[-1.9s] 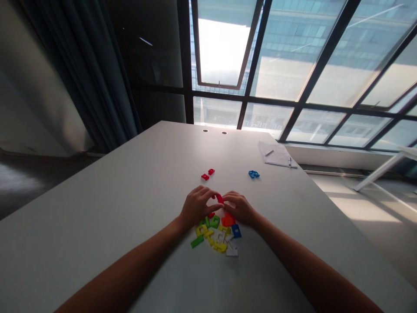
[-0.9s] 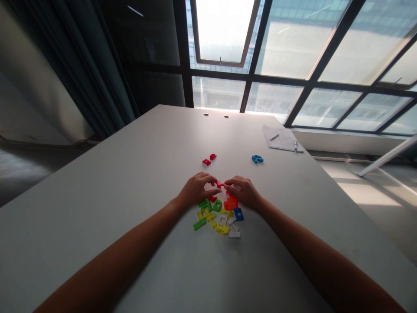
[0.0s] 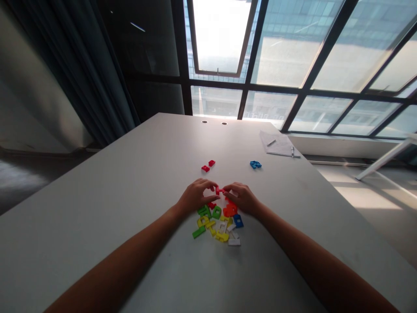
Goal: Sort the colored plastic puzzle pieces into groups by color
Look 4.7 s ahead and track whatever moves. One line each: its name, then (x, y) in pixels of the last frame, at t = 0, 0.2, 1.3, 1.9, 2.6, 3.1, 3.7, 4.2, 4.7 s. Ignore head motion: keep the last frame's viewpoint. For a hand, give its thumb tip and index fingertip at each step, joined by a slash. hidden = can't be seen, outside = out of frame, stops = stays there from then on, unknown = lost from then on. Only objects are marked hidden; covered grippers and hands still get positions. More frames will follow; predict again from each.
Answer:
red plastic puzzle piece: (219, 190) (212, 179) (201, 165) stops
red plastic puzzle piece: (212, 205) (212, 205) (212, 205) (211, 196) (220, 193) stops
left hand: (220, 197)/(218, 189) (212, 186)/(209, 179) (202, 183)/(206, 178) (212, 198)/(214, 196) (219, 196)/(216, 195) (217, 197)/(216, 197) (217, 197)/(216, 195) (218, 195)/(215, 192) (215, 193)/(215, 188)

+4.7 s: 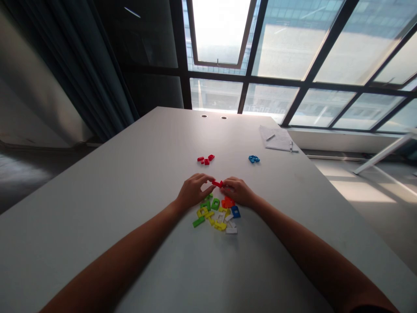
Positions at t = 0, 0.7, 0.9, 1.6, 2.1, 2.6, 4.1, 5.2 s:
red plastic puzzle piece: (218, 183) (213, 183) (216, 183) (216, 185) (217, 188) (221, 188) (195, 162) (203, 164)
left hand: (214, 186)/(214, 182) (210, 185)/(215, 180) (210, 186)/(215, 181) (214, 188)/(214, 185) (215, 188)/(215, 187) (216, 190)/(215, 186) (199, 176)/(197, 173) (210, 191)/(207, 191)

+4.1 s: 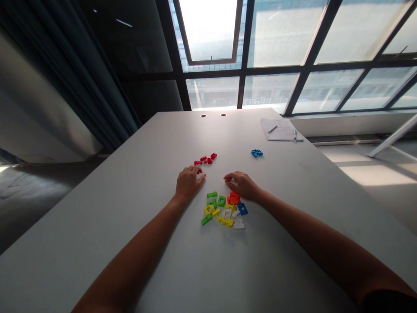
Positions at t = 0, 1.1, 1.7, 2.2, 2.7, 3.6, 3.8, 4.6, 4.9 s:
green plastic puzzle piece: (212, 195) (216, 190) (218, 186) (222, 186) (223, 185) (227, 181) (232, 176) (221, 176) (218, 177)
left hand: (203, 175)/(201, 173) (215, 189)/(212, 190) (217, 189)/(215, 187) (222, 190)/(218, 188) (221, 188)/(217, 187) (220, 190)/(223, 187) (220, 189)/(223, 188) (217, 186)/(219, 183) (220, 188)/(224, 180)
right hand: (228, 183)/(224, 181) (233, 186)/(226, 189) (229, 186)/(223, 184) (227, 188)/(223, 185) (227, 188)/(223, 179) (230, 181)/(226, 178) (235, 175)/(233, 169) (234, 181)/(223, 179) (235, 182)/(220, 177)

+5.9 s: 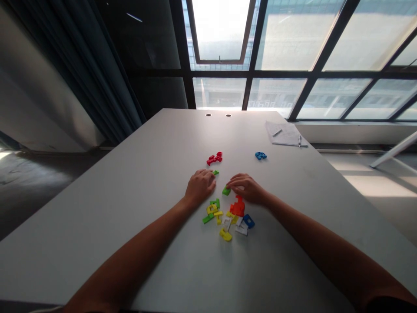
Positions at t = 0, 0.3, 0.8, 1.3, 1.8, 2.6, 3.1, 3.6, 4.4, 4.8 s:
green plastic puzzle piece with a hole: (227, 190) (236, 179) (228, 183) (228, 185) (227, 184) (218, 179) (218, 175) stops
green plastic puzzle piece: (215, 203) (215, 203) (215, 203) (215, 203) (215, 203) (215, 203) (215, 203) (215, 203) (226, 187) (227, 187)
left hand: (214, 181)/(216, 179) (218, 183)/(218, 183) (230, 200)/(225, 183) (226, 191)/(225, 177) (223, 189)/(223, 184) (217, 183)/(214, 175) (216, 185)/(219, 184) (218, 189)/(222, 189) (223, 189)/(223, 186) (223, 190)/(222, 187)
right hand: (232, 188)/(226, 190) (242, 179)/(235, 178) (231, 187)/(228, 178) (231, 188)/(228, 178) (231, 188)/(229, 177) (231, 188)/(227, 184) (232, 189)/(226, 191) (227, 204)/(222, 208) (233, 186)/(229, 188) (232, 192)/(226, 180)

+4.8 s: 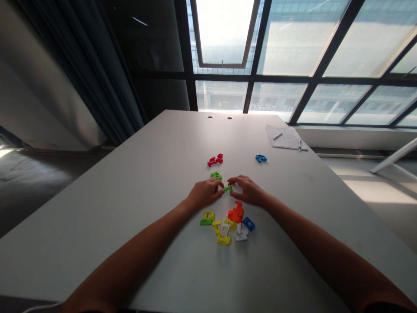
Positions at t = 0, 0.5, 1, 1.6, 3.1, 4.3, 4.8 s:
green plastic puzzle piece: (228, 189) (228, 189) (223, 185) (222, 184) (219, 182) stops
orange plastic puzzle piece: (238, 206) (238, 206) (238, 206) (238, 206) (232, 197) (232, 194) (232, 189)
orange T-shaped plastic puzzle piece: (238, 212) (238, 212) (238, 212) (238, 212) (230, 201) (230, 197) (230, 202)
left hand: (223, 191)/(223, 189) (223, 191)/(222, 189) (219, 188)/(218, 185) (220, 186)/(224, 183) (225, 200)/(225, 195) (228, 205)/(229, 194) (227, 205)/(228, 195)
right hand: (232, 194)/(226, 182) (231, 192)/(226, 181) (231, 191)/(226, 180) (232, 191)/(224, 181) (237, 196)/(234, 192) (236, 195)/(232, 188) (236, 189)/(234, 184)

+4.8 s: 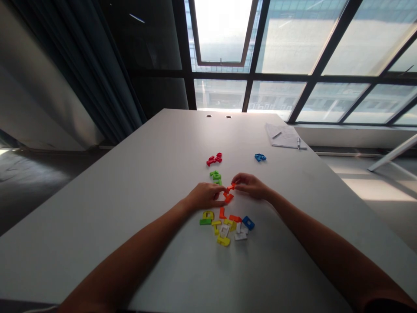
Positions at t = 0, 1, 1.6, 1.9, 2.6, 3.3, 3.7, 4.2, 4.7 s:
orange plastic puzzle piece: (231, 188) (230, 190) (232, 180) (238, 172) (237, 161) stops
orange T-shaped plastic puzzle piece: (229, 197) (229, 197) (229, 197) (229, 197) (229, 197) (230, 202) (228, 188) stops
left hand: (226, 204)/(227, 194) (223, 194)/(225, 194) (222, 194)/(227, 193) (222, 194)/(227, 193) (222, 193)/(227, 193) (222, 202)/(228, 198) (222, 192)/(223, 189) (222, 188)/(222, 185) (223, 191)/(225, 186)
right hand: (235, 188)/(233, 183) (233, 190)/(229, 187) (234, 183)/(233, 183) (242, 175)/(240, 173) (236, 179)/(237, 166) (233, 187)/(229, 188) (232, 183)/(229, 187) (228, 190)/(226, 185) (229, 187)/(230, 192)

